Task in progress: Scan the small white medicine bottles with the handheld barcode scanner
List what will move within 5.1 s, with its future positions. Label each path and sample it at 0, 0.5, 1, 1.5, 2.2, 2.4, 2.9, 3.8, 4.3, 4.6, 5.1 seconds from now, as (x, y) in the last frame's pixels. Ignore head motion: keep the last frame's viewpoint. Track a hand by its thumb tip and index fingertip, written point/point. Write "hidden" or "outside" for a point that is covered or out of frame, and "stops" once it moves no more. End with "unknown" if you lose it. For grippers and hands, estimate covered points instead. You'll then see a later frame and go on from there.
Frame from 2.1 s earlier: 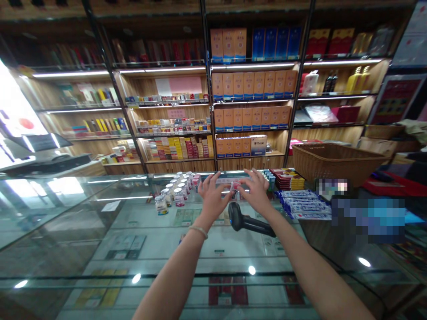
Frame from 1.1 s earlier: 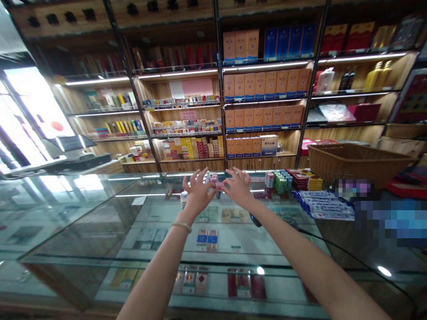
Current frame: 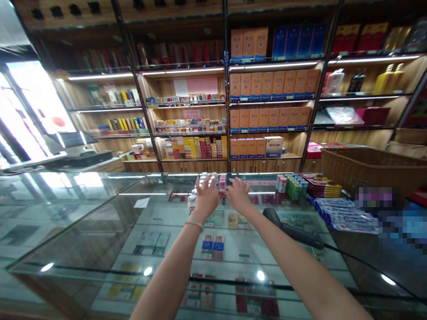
left hand: (219, 194)/(220, 195) (219, 194)/(219, 192) (215, 196)/(219, 190) (216, 196)/(221, 191) (217, 193)/(222, 187) (217, 193)/(221, 187) (217, 193)/(221, 184) (220, 191)/(218, 179) (222, 188)/(220, 174) (229, 184)/(225, 170) (256, 173)/(250, 161)
right hand: (226, 192)/(224, 191) (226, 196)/(228, 184) (228, 202)/(226, 189) (229, 200)/(226, 189) (229, 196)/(226, 185) (228, 196)/(225, 184) (227, 196)/(226, 184) (224, 195)/(227, 178) unknown

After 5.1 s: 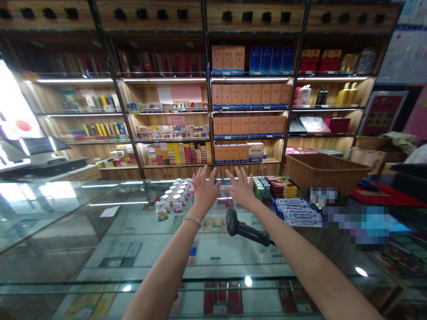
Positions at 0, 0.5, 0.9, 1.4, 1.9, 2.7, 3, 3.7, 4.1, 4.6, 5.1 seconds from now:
small white and pink bottle: (250, 189) (250, 189) (250, 189) (250, 189) (250, 189) (249, 187) (249, 187) (242, 188) (235, 183) (231, 186) (234, 175)
left hand: (219, 181)/(215, 170) (235, 177)/(231, 166) (239, 172)/(237, 162) (243, 176)/(243, 168) (246, 186)/(248, 178) (246, 187)/(249, 185) (245, 188)/(246, 185) (241, 181)/(239, 180) (235, 174)/(234, 175) (231, 178)/(229, 178) (231, 180)/(229, 181)
right hand: (228, 188)/(227, 171) (249, 182)/(247, 167) (252, 177)/(252, 162) (254, 180)/(253, 169) (250, 187)/(250, 178) (252, 185)/(252, 184) (251, 186)/(251, 185) (243, 180)/(244, 181) (236, 173)/(238, 174) (231, 177)/(234, 178) (237, 170)/(238, 171)

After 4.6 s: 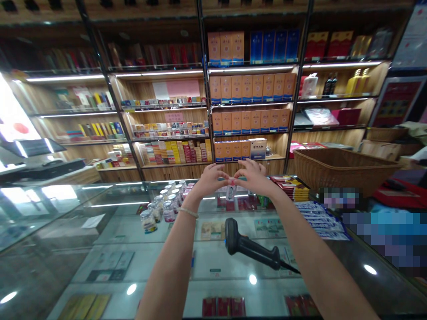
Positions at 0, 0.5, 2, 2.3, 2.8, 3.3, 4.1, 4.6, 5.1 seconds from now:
black handheld barcode scanner: (248, 245) (248, 245) (248, 245) (248, 245) (248, 245) (248, 245) (245, 210) (231, 223) (231, 220)
small white and pink bottle: (230, 190) (234, 177) (232, 179) (233, 185) (231, 204) (225, 204) (217, 201) stops
left hand: (230, 181)/(229, 181) (230, 183)/(228, 184) (226, 185)/(226, 173) (225, 190)/(224, 185) (222, 210)/(220, 205) (218, 209)/(216, 205) (210, 206)/(208, 202) stops
right hand: (231, 180)/(235, 181) (238, 170)/(238, 172) (242, 179)/(243, 176) (243, 186)/(242, 182) (241, 207)/(238, 199) (237, 268)/(239, 222) (241, 224)/(239, 214) (232, 245)/(226, 224) (233, 242)/(229, 225)

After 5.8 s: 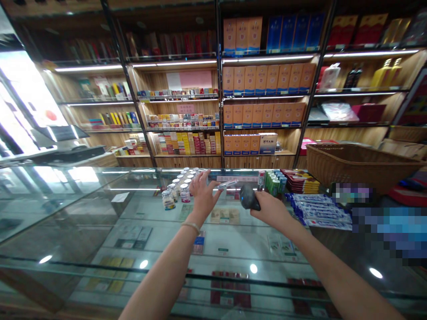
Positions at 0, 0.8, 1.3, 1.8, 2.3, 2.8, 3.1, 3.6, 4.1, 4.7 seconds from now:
black handheld barcode scanner: (251, 199) (247, 216) (255, 222) stops
small white and pink bottle: (228, 185) (229, 186) (238, 189) (241, 189) (237, 193) (223, 191) (216, 190) (199, 187) stops
left hand: (220, 189)/(218, 186) (223, 191)/(222, 187) (231, 193)/(229, 189) (235, 195)/(234, 190) (237, 198)/(235, 194) (223, 200)/(221, 198) (214, 199)/(213, 195) (188, 186)/(189, 178) (187, 188)/(190, 185) (187, 191)/(195, 187)
right hand: (254, 209)/(253, 201) (246, 232)/(249, 213) (254, 192)/(252, 181) (252, 189)/(250, 185) (246, 188)/(245, 186) (224, 186)/(225, 185) (217, 186)/(218, 185) (199, 187)/(201, 184) (198, 188)/(199, 185) (203, 197)/(202, 184)

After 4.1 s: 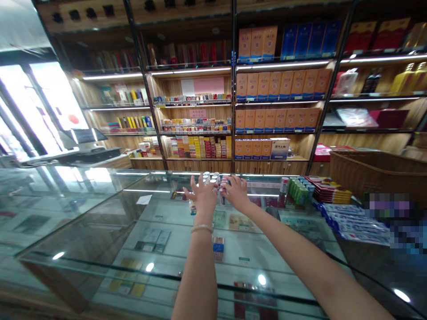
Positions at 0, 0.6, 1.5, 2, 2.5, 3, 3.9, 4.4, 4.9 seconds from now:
left hand: (214, 191)/(216, 188) (214, 194)/(221, 190) (216, 192)/(220, 185) (229, 184)/(224, 173) (248, 189)/(245, 179) (257, 185)/(255, 176) (279, 177)/(274, 166) (278, 181)/(277, 170) (279, 182)/(276, 174)
right hand: (223, 191)/(223, 188) (227, 201)/(226, 187) (227, 199)/(227, 185) (238, 195)/(241, 176) (266, 193)/(270, 175) (283, 192)/(288, 176) (292, 180)/(296, 166) (285, 180)/(286, 170) (283, 182)/(284, 173)

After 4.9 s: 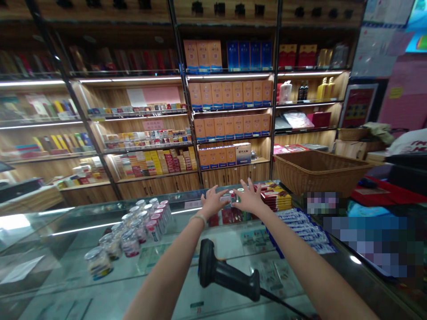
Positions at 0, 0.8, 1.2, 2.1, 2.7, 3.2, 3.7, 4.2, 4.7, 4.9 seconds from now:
small white and pink bottle: (234, 198) (232, 201) (227, 207) (218, 221) (211, 225) (211, 222) (211, 215) stops
left hand: (229, 202)/(227, 192) (230, 201)/(230, 200) (225, 210)/(225, 208) (213, 222)/(214, 221) (207, 226)/(207, 223) (208, 225)/(209, 221) (204, 224)/(207, 224) (200, 222)/(204, 228) (202, 233)/(200, 220) (198, 230)/(199, 224)
right hand: (231, 203)/(234, 191) (234, 200)/(232, 195) (232, 203)/(227, 201) (227, 217)/(218, 210) (217, 218)/(218, 216) (214, 214)/(217, 213) (220, 212)/(220, 202) (223, 217)/(218, 212) (222, 219)/(220, 213) (220, 221)/(218, 215)

